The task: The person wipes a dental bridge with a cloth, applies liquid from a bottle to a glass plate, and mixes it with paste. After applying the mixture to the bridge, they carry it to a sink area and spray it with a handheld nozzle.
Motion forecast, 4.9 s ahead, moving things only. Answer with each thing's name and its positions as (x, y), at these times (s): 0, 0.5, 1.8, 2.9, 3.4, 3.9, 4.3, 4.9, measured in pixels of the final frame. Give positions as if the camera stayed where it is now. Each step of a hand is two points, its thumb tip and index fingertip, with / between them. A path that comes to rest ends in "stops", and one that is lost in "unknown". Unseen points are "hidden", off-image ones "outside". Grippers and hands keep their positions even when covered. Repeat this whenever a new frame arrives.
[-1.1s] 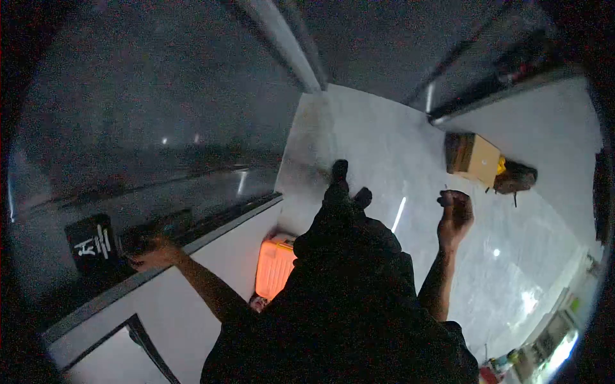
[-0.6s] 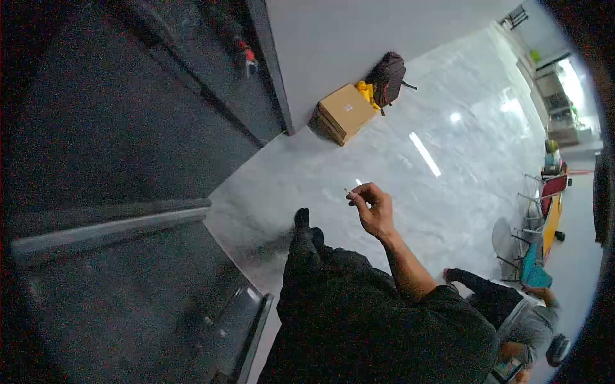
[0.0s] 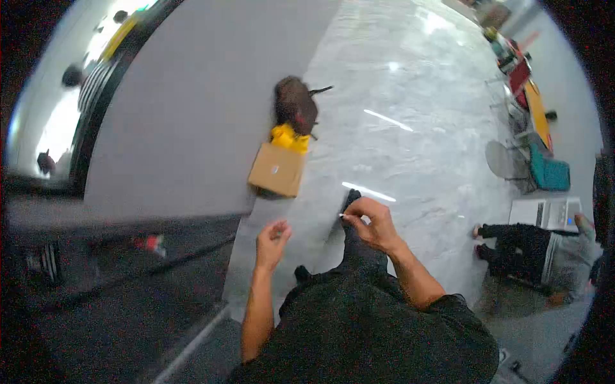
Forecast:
small dental bridge on a die: (342, 215) (418, 58) outside outside outside outside outside outside
left hand: (288, 235)/(284, 226) (415, 60)/(415, 59) outside outside outside outside outside outside
right hand: (348, 215)/(349, 212) (422, 57)/(423, 56) outside outside outside outside outside outside

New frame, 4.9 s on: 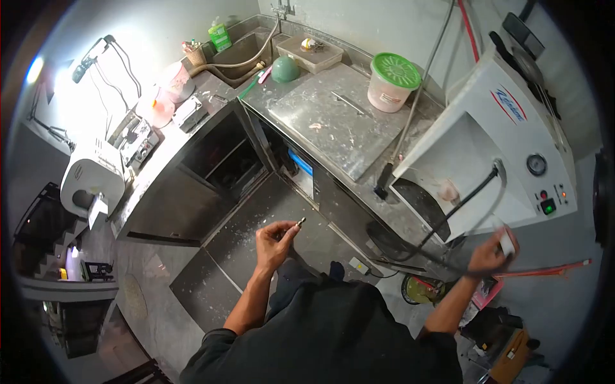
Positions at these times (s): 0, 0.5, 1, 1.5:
small dental bridge on a die: (301, 222) (231, 141) (211, 150) (213, 145)
white spray nozzle with black hose: (505, 242) (310, 76) (260, 51) (255, 60)
left hand: (297, 227)/(296, 225) (228, 147)/(229, 145) (209, 156)/(209, 153) (212, 151)/(211, 149)
right hand: (500, 225)/(505, 226) (298, 83)/(315, 65) (253, 56)/(262, 44) (246, 65)/(257, 52)

